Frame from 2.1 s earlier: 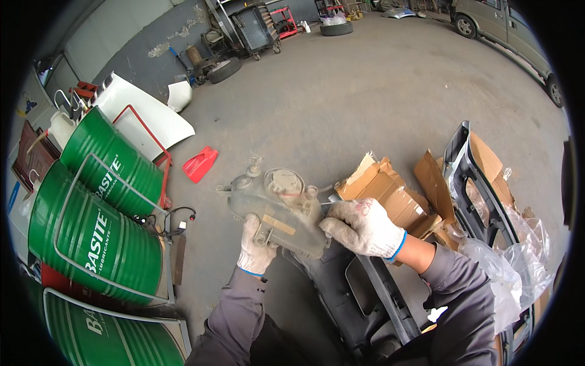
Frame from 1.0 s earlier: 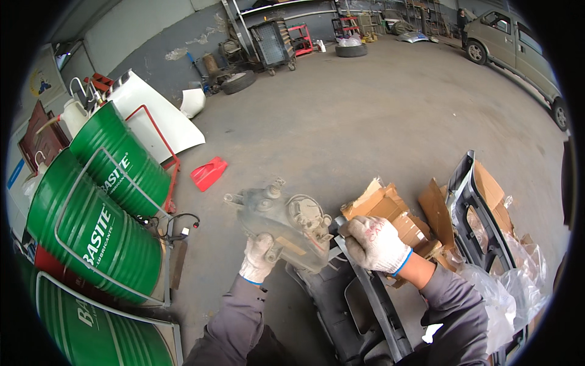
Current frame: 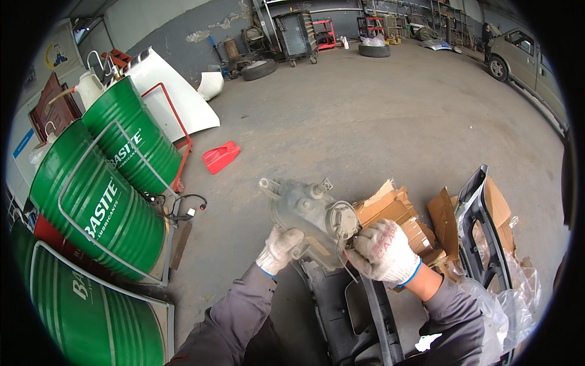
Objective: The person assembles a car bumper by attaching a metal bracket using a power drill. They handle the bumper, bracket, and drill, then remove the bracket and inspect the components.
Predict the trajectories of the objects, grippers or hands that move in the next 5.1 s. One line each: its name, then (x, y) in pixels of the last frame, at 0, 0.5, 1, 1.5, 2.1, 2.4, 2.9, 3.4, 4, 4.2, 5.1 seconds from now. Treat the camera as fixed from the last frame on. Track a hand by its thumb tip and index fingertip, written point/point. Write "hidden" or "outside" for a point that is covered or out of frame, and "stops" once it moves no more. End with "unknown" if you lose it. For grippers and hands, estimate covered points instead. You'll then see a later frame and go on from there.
dusty grey fog lamp housing: (311, 220) (308, 225) (295, 210) (310, 217) (349, 200) (349, 205) (361, 213) (371, 219) (379, 230) (372, 232) (356, 219)
left hand: (298, 233)/(303, 218) (324, 252)/(321, 238) (310, 235)/(310, 231) (318, 236)/(320, 228) (302, 220)/(304, 235) (323, 243)/(322, 252) (348, 266)/(342, 280) (346, 263)/(334, 267) (363, 291)/(364, 285) (360, 299)/(360, 296) (363, 284)/(357, 287)
right hand: (348, 254)/(361, 251) (358, 257)/(361, 252) (359, 229)/(351, 241) (361, 229)/(351, 235) (397, 201)/(389, 204) (397, 201)/(390, 204) (405, 197)/(401, 203) (403, 197)/(398, 193) (406, 195)/(400, 188) (405, 191)/(394, 188) (397, 194)/(390, 197)

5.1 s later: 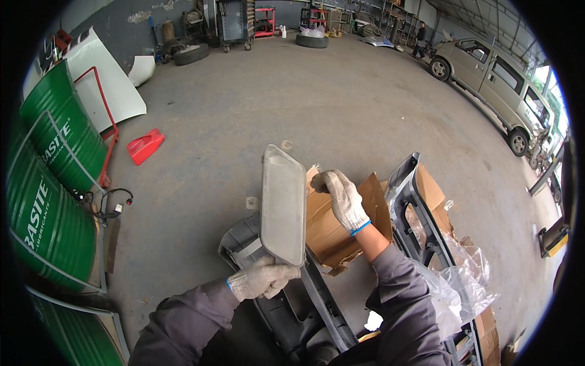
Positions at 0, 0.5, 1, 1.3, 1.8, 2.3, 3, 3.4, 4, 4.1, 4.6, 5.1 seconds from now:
dusty grey fog lamp housing: (282, 206) (286, 202) (283, 202) (257, 187) (256, 182) (275, 189) (302, 194) (278, 211) (274, 207) stops
left hand: (297, 272)/(291, 276) (296, 268)/(292, 273) (296, 266)/(288, 272) (281, 248)/(276, 257) (276, 246)/(274, 244) (270, 241)/(257, 246) (246, 212)/(247, 216) (260, 229)/(255, 219) (260, 228)/(251, 210) (262, 231)/(251, 211) stops
right hand: (325, 179)/(318, 182) (314, 194)/(311, 196) (310, 197)/(314, 196) (298, 210)/(308, 213) (282, 214)/(286, 190) (274, 218)/(308, 180) (324, 192)/(309, 190) (299, 211)/(297, 200) (281, 215)/(294, 183) (282, 214)/(296, 184) (282, 216)/(298, 183) (277, 221)/(297, 183)

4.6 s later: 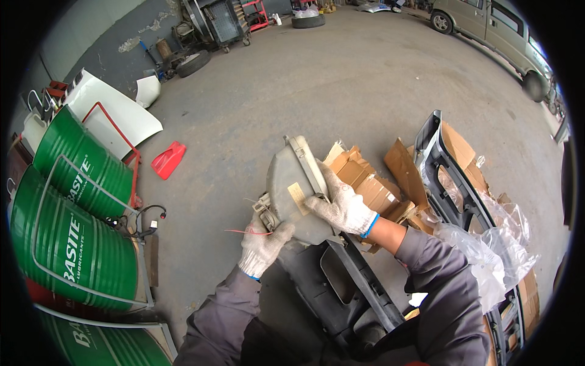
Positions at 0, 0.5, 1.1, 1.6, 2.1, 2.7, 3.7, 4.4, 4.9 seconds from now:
dusty grey fog lamp housing: (296, 192) (295, 193) (277, 183) (273, 183) (260, 178) (275, 179) (305, 190) (292, 192) (304, 203)
left hand: (291, 225)/(273, 200) (288, 222)/(275, 202) (249, 202)/(265, 203) (229, 200)/(265, 198) (225, 197)/(257, 195) (259, 199)/(260, 203) (309, 237)/(269, 201) (299, 236)/(264, 201) (297, 247)/(279, 198)
right hand: (307, 201)/(319, 164) (303, 207)/(318, 164) (317, 186)/(310, 171) (316, 183)/(306, 167) (308, 202)/(307, 165) (316, 224)/(315, 180) (327, 214)/(323, 169) (318, 219)/(317, 153) (320, 197)/(328, 146)

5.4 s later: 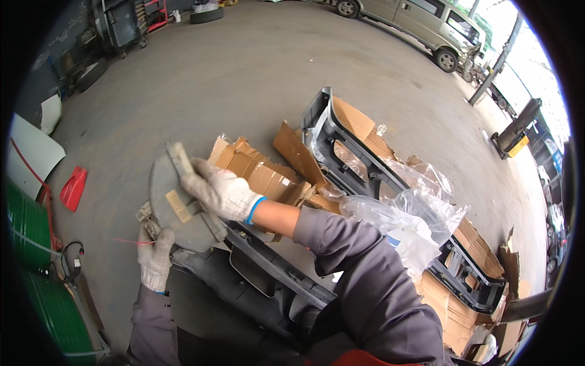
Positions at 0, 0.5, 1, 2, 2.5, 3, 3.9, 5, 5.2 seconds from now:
dusty grey fog lamp housing: (180, 201) (182, 200) (189, 203) (203, 186) (367, 154) (363, 168) (353, 159) stops
white plastic bag with blue print: (407, 247) (407, 247) (407, 247) (407, 247) (407, 247) (407, 247) (407, 247) (374, 248) (343, 239)
left hand: (166, 231)/(157, 211) (165, 221)/(160, 216) (173, 222)/(166, 216) (183, 226)/(175, 219) (186, 236)/(182, 229) (202, 247)/(196, 240) (194, 282)/(182, 275) (229, 271)/(220, 259) (220, 271)/(210, 259)
right hand: (186, 182)/(197, 163) (199, 210)/(213, 205) (199, 206)/(213, 208) (228, 176)/(236, 187) (386, 165)/(374, 176) (367, 179)/(357, 181) (348, 162)/(342, 170) (359, 249)/(359, 248) (354, 243)/(363, 232)

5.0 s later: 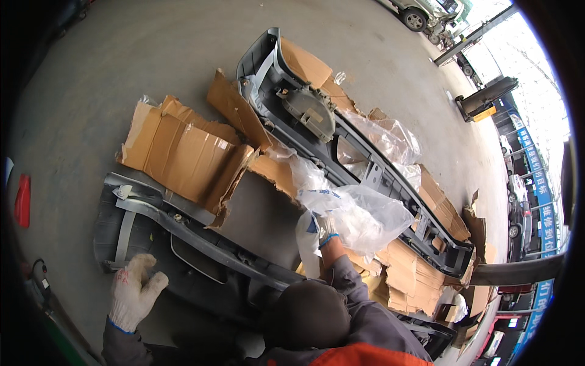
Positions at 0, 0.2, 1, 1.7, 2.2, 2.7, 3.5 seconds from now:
worn dark grey car bumper: (224, 265) (224, 265) (224, 265) (187, 252) (201, 249) (207, 246) (257, 284)
white plastic bag with blue print: (329, 218) (291, 213) (273, 199) stops
left hand: (160, 280)/(148, 265) (151, 283)/(138, 267) (80, 246)/(86, 237) (64, 250)/(73, 246) (94, 250)/(100, 249) (199, 288)/(196, 289) (107, 266)/(104, 259)
right hand: (311, 213)/(311, 211) (305, 210)/(314, 196) (313, 225)/(324, 207) (240, 273)/(249, 258) (238, 269)/(253, 252) (247, 264)/(256, 249) (297, 341)/(304, 338)

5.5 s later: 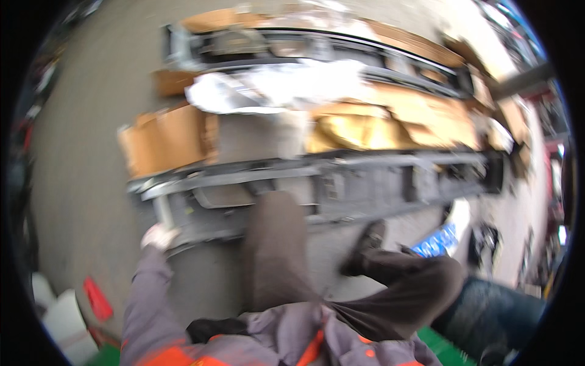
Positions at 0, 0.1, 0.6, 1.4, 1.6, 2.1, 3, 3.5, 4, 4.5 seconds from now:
worn dark grey car bumper: (320, 190) (342, 182) (337, 193) (326, 189) stops
left hand: (180, 230)/(169, 231) (178, 232)/(165, 232) (142, 249)/(134, 246) (172, 184)/(166, 187) (300, 186)/(291, 187) (326, 220)/(316, 218) (319, 233)/(310, 231) stops
right hand: (377, 284)/(383, 281) (379, 285)/(384, 282) (372, 288)/(376, 288) (385, 222)/(387, 217) (361, 191)/(369, 182) (354, 183)/(363, 175) (313, 202)/(304, 195) (314, 203)/(307, 187) (318, 208)/(310, 192) (315, 205)/(312, 194)

